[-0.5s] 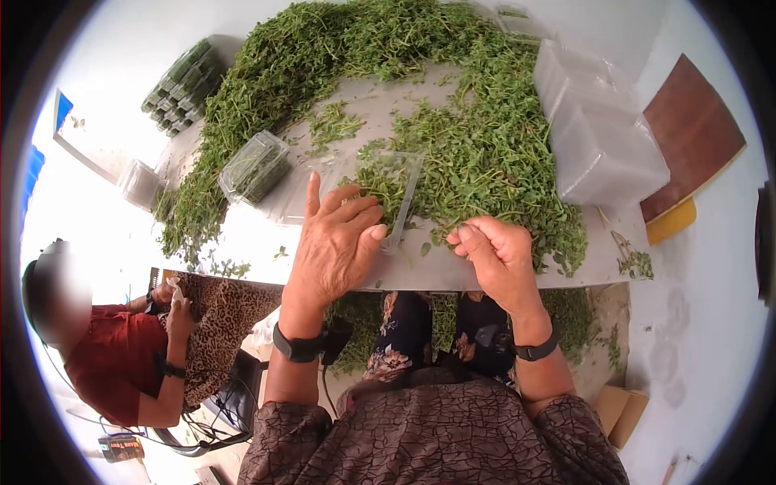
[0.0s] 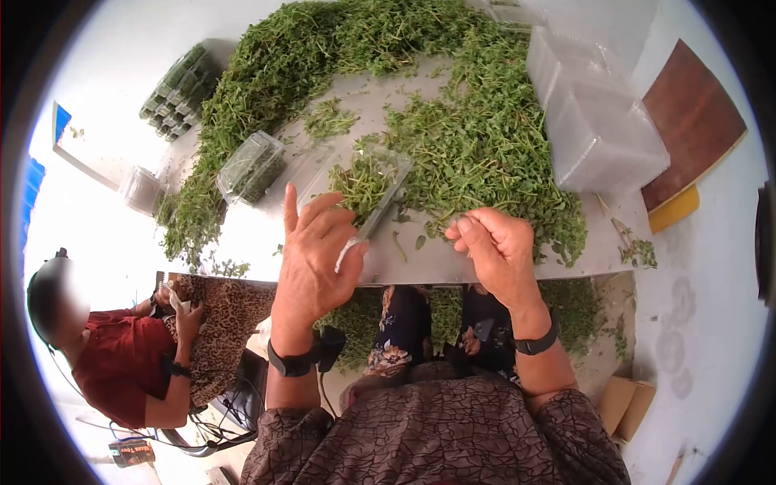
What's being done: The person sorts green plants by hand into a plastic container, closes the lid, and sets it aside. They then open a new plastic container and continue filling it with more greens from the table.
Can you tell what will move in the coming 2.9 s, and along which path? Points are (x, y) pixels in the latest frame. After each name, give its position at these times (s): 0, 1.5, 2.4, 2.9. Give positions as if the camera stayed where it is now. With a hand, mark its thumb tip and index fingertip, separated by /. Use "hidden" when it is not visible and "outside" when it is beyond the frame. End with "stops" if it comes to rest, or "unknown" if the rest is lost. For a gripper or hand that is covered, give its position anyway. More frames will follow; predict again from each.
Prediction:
open clear plastic clamshell container with greens: (354, 188) (339, 195) stops
left hand: (353, 246)/(354, 237) (437, 284)/(431, 277) (433, 284)/(432, 276) (433, 280)/(432, 272)
right hand: (460, 220)/(456, 232) (484, 174)/(470, 159) (439, 171)/(431, 153) (469, 165)/(465, 145)

